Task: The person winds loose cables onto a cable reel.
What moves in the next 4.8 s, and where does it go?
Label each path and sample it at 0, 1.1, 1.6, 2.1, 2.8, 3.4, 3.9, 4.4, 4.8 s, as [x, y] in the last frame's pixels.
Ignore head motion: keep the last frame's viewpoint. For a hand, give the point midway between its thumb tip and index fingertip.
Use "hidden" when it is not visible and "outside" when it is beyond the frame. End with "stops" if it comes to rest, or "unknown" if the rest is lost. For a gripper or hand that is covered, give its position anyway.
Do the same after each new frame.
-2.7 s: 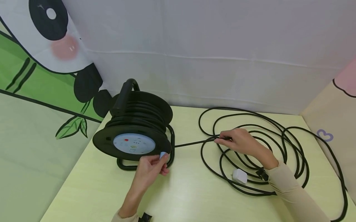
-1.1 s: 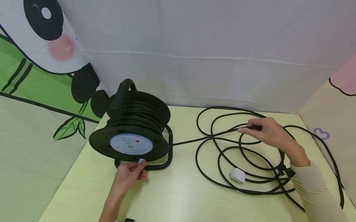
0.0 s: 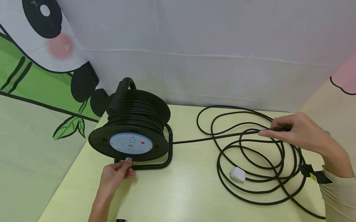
left hand: [127, 161] [118, 157] [105, 153] [99, 148] [95, 141] [104, 135] [114, 133] [126, 136] [135, 141]
right hand: [262, 136] [299, 135] [291, 132] [285, 132] [273, 130] [264, 129] [256, 130] [254, 131] [250, 132]

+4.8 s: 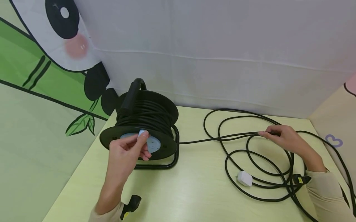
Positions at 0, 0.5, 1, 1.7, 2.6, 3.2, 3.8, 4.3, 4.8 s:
left hand: [143, 140] [158, 142] [170, 150] [168, 160] [156, 163] [142, 162] [126, 159] [115, 154] [108, 148]
right hand: [258, 137] [249, 139] [235, 142] [225, 146] [257, 142] [286, 139] [290, 147] [281, 146] [269, 144]

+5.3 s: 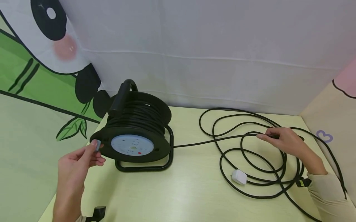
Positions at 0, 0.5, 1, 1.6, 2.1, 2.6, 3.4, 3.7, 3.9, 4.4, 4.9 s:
left hand: [96, 142] [101, 139] [116, 136] [136, 142] [150, 143] [167, 154] [164, 162] [160, 164] [156, 165] [142, 164] [126, 163]
right hand: [258, 139] [247, 139] [236, 139] [226, 141] [219, 143] [220, 144] [241, 139] [247, 138] [252, 138] [257, 137] [270, 137]

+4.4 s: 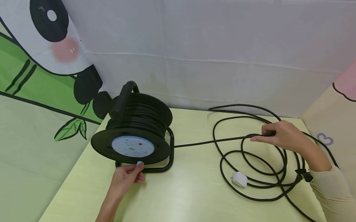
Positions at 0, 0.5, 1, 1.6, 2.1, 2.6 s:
left hand: [140, 166] [124, 164] [110, 161] [101, 153] [94, 147] [95, 141]
right hand: [255, 141] [267, 140] [281, 142] [276, 147] [267, 150] [262, 152]

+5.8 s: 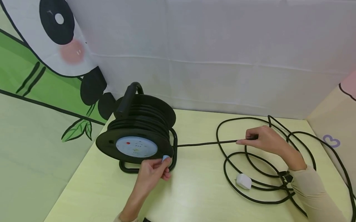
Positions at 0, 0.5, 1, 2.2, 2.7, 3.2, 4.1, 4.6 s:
left hand: [166, 162] [156, 166] [144, 165] [113, 156] [103, 150] [101, 143] [118, 136] [129, 137]
right hand: [238, 144] [251, 141] [259, 140] [267, 136] [270, 137] [266, 139] [254, 141] [247, 143]

